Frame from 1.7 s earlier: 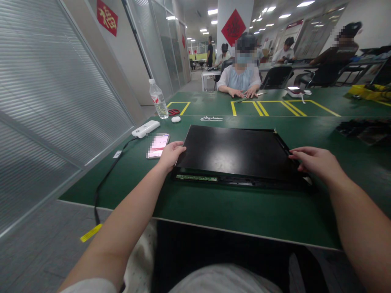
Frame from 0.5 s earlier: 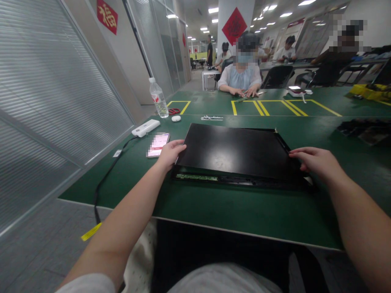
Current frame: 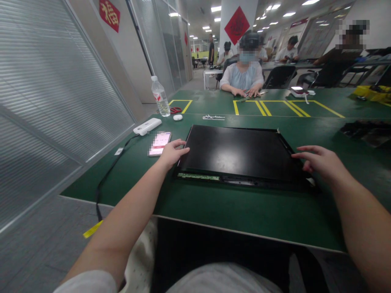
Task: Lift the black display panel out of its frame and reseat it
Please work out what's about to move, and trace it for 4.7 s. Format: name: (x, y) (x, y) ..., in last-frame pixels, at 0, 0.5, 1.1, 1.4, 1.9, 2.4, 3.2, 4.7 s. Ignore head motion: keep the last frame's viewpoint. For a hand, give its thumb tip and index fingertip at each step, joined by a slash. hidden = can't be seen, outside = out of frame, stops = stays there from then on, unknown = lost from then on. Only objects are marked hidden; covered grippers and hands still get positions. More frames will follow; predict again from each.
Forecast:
left hand: (191, 150)/(187, 144) (191, 154)/(188, 149) (189, 154)/(189, 150) (189, 154)/(189, 151) (188, 154)/(189, 149) (195, 156)/(193, 146) (200, 172)/(204, 155) (200, 173)/(205, 156)
right hand: (294, 156)/(295, 152) (294, 156)/(298, 149) (294, 156)/(298, 150) (296, 155)/(300, 150) (295, 155)/(296, 152) (288, 157)/(289, 151) (279, 178)/(272, 154) (278, 177)/(271, 155)

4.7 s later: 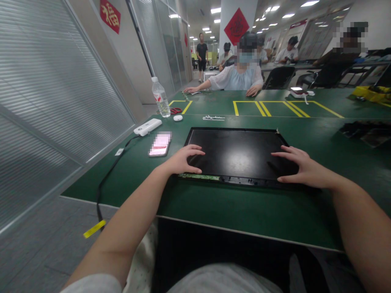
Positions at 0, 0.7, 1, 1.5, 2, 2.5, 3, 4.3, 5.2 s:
left hand: (201, 173)/(205, 156) (184, 150)/(181, 147) (184, 152)/(184, 148) (184, 152)/(184, 148) (183, 150)/(189, 149) (185, 150)/(187, 143) (186, 145)/(184, 140) (189, 145)/(184, 136) (185, 151)/(189, 145)
right hand: (278, 177)/(271, 155) (291, 158)/(291, 153) (291, 159)/(289, 155) (290, 159)/(288, 157) stops

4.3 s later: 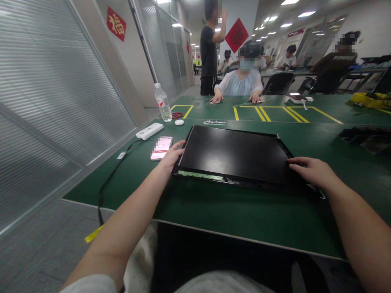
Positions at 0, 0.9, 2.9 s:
black display panel: (236, 153) (236, 154) (247, 142)
left hand: (190, 149)/(185, 141) (186, 156)/(190, 150) (188, 142)/(185, 137)
right hand: (290, 164)/(287, 163) (289, 165)/(286, 163) (312, 150)/(304, 146)

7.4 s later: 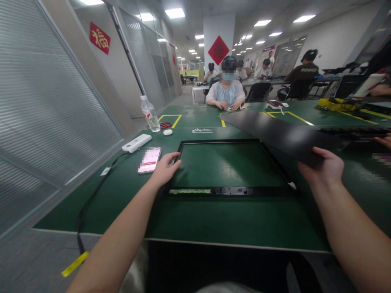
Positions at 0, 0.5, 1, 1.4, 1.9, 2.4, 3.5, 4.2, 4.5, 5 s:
black display panel: (282, 136) (254, 146) (225, 156) (220, 156) (219, 157) (222, 158) (225, 162) stops
left hand: (181, 161)/(181, 155) (171, 152)/(179, 152) (169, 156)/(175, 146) (164, 160)/(167, 150) (170, 154)/(167, 151) (176, 157)/(172, 153) (183, 161)/(177, 160) stops

